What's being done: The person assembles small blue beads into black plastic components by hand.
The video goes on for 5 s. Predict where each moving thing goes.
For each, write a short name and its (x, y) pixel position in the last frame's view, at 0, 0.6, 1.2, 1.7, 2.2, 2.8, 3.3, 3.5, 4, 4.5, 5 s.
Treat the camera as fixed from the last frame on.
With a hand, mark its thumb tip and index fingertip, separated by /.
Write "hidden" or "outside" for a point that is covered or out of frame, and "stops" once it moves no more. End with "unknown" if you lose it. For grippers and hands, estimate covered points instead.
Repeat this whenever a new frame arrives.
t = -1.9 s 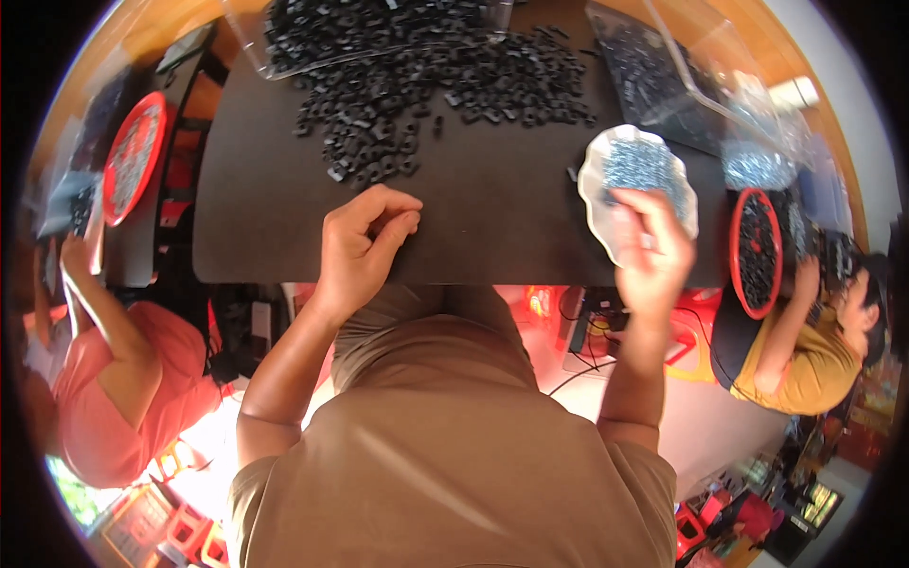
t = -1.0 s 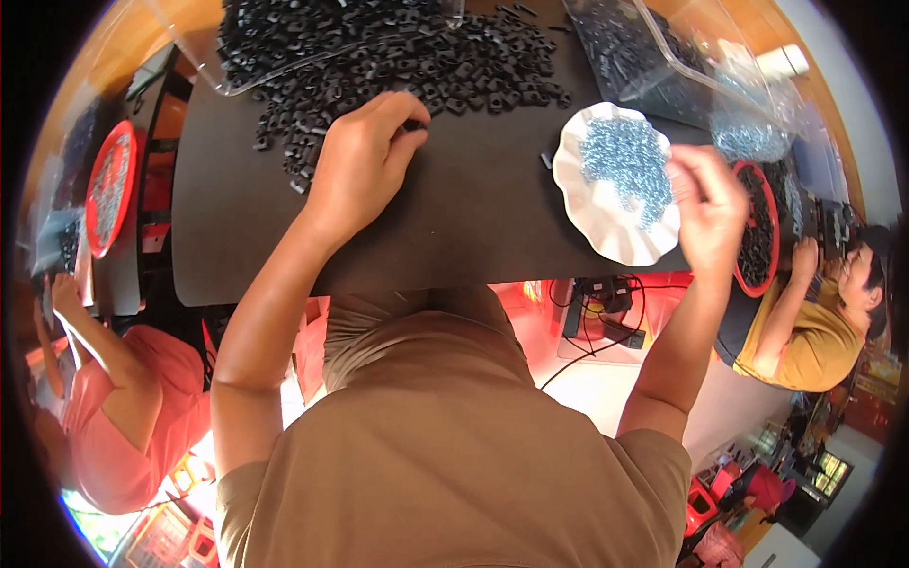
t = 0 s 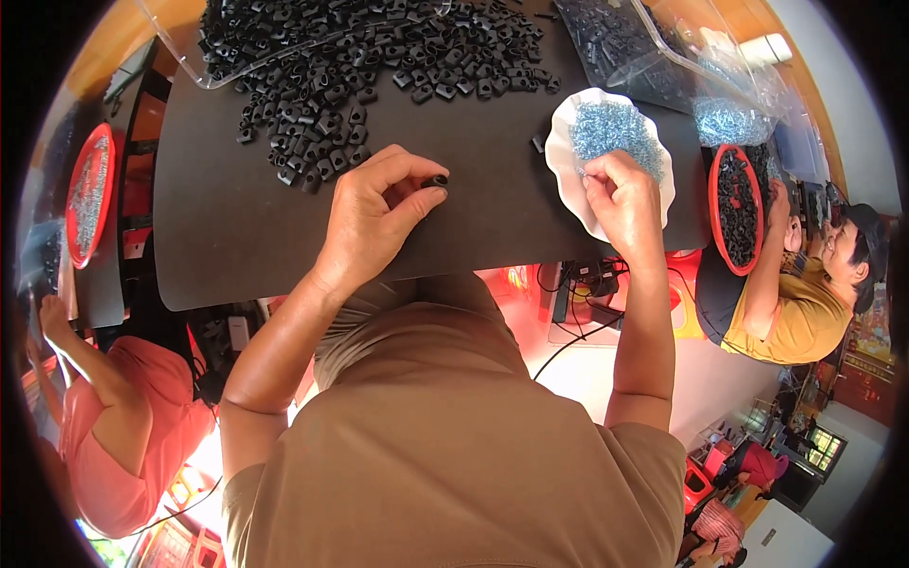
black plastic housing: (436, 182) (437, 182) (422, 193) (372, 188) (375, 185) (377, 181) (378, 180) (372, 180) (353, 179) (349, 177) (349, 185)
left hand: (438, 193)/(439, 180) (440, 196)/(445, 181) (428, 204)/(431, 183) (391, 202)/(385, 185) (391, 197)/(387, 185) (387, 192)/(386, 182) (383, 188)/(387, 178) (378, 186)/(384, 174) (356, 176)/(373, 164) (347, 171)/(354, 166) (354, 179)/(358, 178)
right hand: (591, 182)/(592, 175) (600, 177)/(600, 167) (449, 189)/(446, 186) (392, 104)/(385, 93) (438, 99)/(415, 83) (389, 87)/(406, 83) (411, 76)/(414, 72) (392, 86)/(399, 78) (402, 117)/(383, 105) (380, 162)/(378, 160) (372, 180)/(386, 177)

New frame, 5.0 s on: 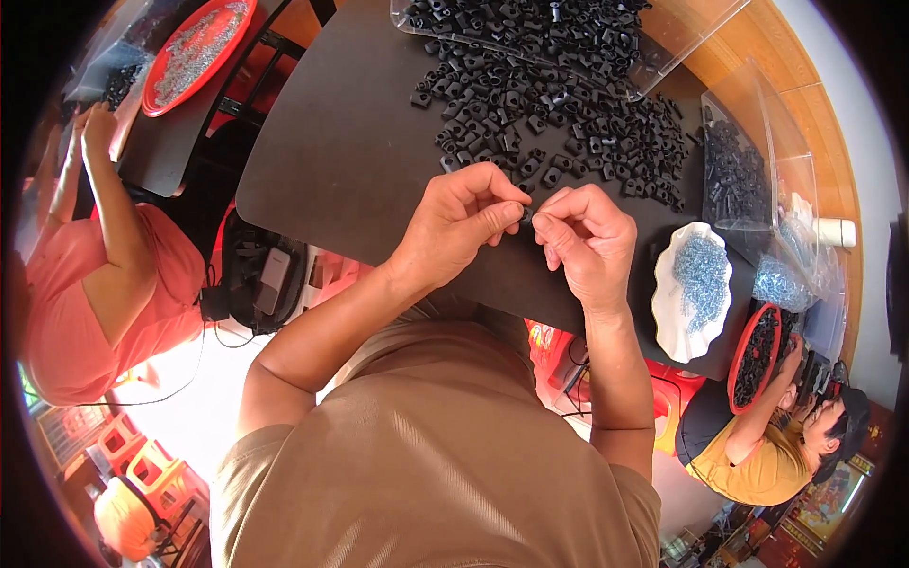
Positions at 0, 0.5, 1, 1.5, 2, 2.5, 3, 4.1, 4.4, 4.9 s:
black plastic housing: (525, 214) (532, 214) (790, 206) hidden hidden hidden hidden hidden hidden hidden
black plastic housing: hidden hidden hidden hidden (573, 241) (567, 250) (548, 242) (529, 215) (540, 230) (538, 238)
small black plastic plunger: hidden hidden hidden hidden hidden hidden hidden (562, 213) (558, 236) (545, 238)
small bluish metal spring: hidden hidden hidden hidden hidden (582, 260) (557, 249) hidden hidden hidden
left hand: (520, 207)/(522, 208) (527, 210)/(528, 215) (533, 183)/(528, 163) (542, 157)/(538, 152) (567, 240)/(585, 228) (562, 247)/(562, 240) (546, 245)/(546, 236) (517, 210)/(523, 205) (531, 223)/(533, 218) (533, 235)/(531, 231)
right hand: (536, 218)/(549, 223) (542, 218)/(550, 221) (798, 215)/(802, 208) (727, 282)/(733, 279) (675, 295)/(675, 292) (592, 270)/(594, 266) (565, 253)/(570, 253) (568, 207)/(565, 203) (570, 235)/(575, 237) (544, 243)/(560, 251)

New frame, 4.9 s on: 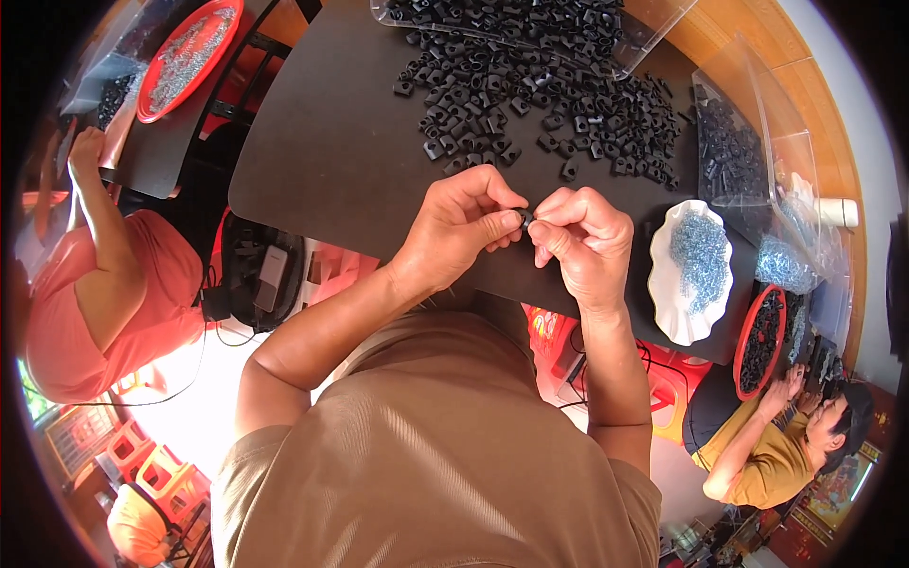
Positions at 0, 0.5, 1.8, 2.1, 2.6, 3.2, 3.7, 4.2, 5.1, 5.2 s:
black plastic housing: hidden hidden (555, 232) (557, 235) (533, 218) (528, 208) (539, 202) (544, 204) (542, 219) (541, 219)
small black plastic plunger: hidden hidden hidden hidden hidden (555, 131) (572, 164) (561, 206) hidden hidden
small bluish metal spring: hidden hidden (673, 271) (572, 236) (538, 226) hidden hidden hidden hidden hidden
left hand: (519, 217)/(516, 212) (531, 218)/(529, 204) (551, 228)/(558, 218) (549, 231)/(555, 223) (527, 215)/(533, 211) (515, 205)/(523, 200) (525, 194)/(531, 195) (535, 195)/(539, 197) (538, 214)/(533, 215) (538, 214)/(535, 215)
right hand: (530, 224)/(548, 231) (566, 223)/(576, 229) (671, 275)/(676, 277) (581, 253)/(585, 244) (548, 203)/(557, 214) (556, 137)/(561, 125) (569, 173)/(577, 157) (567, 206)/(563, 196) (545, 227)/(558, 229) (544, 228)/(554, 227)

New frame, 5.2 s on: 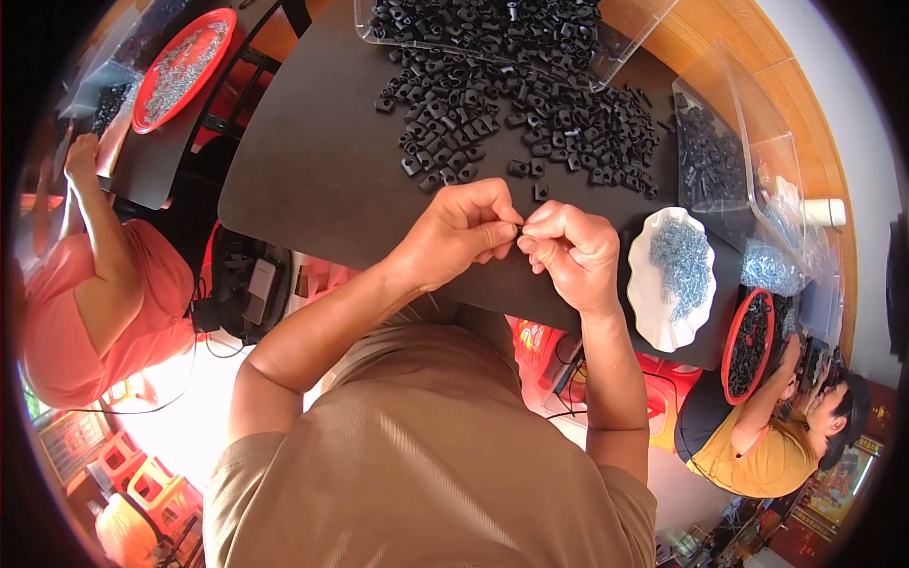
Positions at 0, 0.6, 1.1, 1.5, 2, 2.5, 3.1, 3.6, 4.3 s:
black plastic housing: (518, 169) (520, 188) (522, 204) (521, 224) (529, 235) (528, 236) (528, 237) (528, 238) hidden
left hand: (516, 226)/(512, 226) (520, 176)/(526, 168) (513, 207)/(531, 198) (516, 228)/(523, 219) (524, 235)/(525, 225) unknown
right hand: (521, 238)/(531, 238) (784, 199)/(791, 187) (667, 310)/(670, 306) (654, 298)/(659, 298) (662, 291)/(665, 290) (653, 294)/(657, 286) (663, 293)/(669, 290) (654, 296)/(661, 294) (668, 294)/(674, 280)

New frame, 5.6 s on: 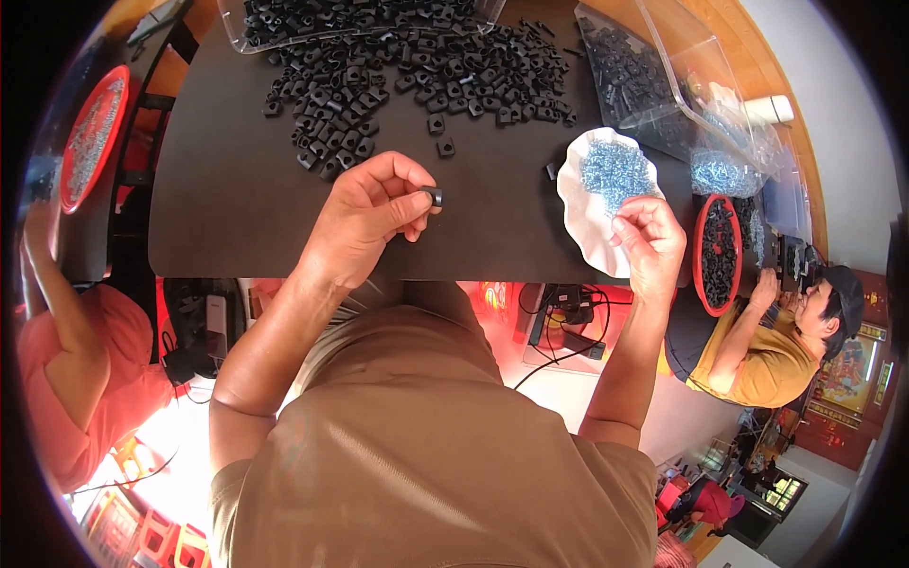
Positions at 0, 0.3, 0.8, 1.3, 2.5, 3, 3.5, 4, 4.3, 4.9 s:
black plastic housing: hidden (434, 196) (438, 193) (427, 197) (416, 207) (391, 187) (391, 184) (382, 180) (384, 186) (392, 196)
small black plastic plunger: hidden hidden hidden hidden hidden hidden (411, 74) (403, 176) (400, 182) (397, 196)
small bluish metal spring: (615, 216) (622, 206) (589, 209) (445, 197) hidden hidden hidden hidden hidden hidden
right hand: (617, 219)/(626, 212) (621, 212)/(625, 208) (588, 213)/(597, 204) (462, 193)/(465, 187) (424, 196)/(433, 184) (384, 69)/(394, 65) (415, 72)/(417, 69) (410, 176)/(407, 169) (407, 181)/(404, 173) (403, 200)/(402, 196)

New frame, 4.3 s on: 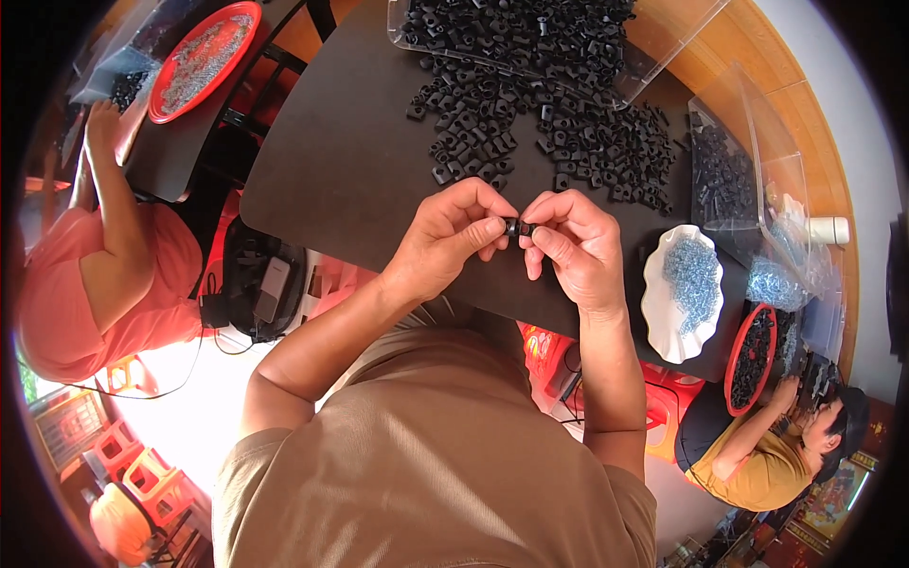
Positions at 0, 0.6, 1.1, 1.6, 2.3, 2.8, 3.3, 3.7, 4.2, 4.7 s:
black plastic housing: (511, 227) (513, 237) (792, 224) hidden hidden hidden hidden hidden hidden hidden
black plastic housing: (564, 207) (564, 207) (564, 207) (564, 221) (563, 244) (551, 239) (552, 246) (549, 241) (539, 235) (521, 217)
small bluish metal spring: hidden hidden hidden hidden hidden hidden (624, 276) (561, 239) hidden hidden
left hand: (502, 223)/(508, 220) (503, 233)/(509, 230) (529, 227)/(539, 206) (556, 217)/(557, 206) (552, 245)/(568, 234) (541, 240)/(555, 232) (542, 246)/(553, 238) (541, 245)/(549, 237) (534, 233)/(539, 226) (511, 218)/(522, 210)
right hand: (533, 230)/(533, 222) (521, 243)/(522, 241) (791, 237)/(798, 230) (703, 305)/(706, 302) (672, 305)/(677, 305) (666, 309)/(667, 307) (630, 273)/(638, 258) (568, 241)/(569, 236) (554, 247)/(554, 225) (551, 126)/(554, 129)

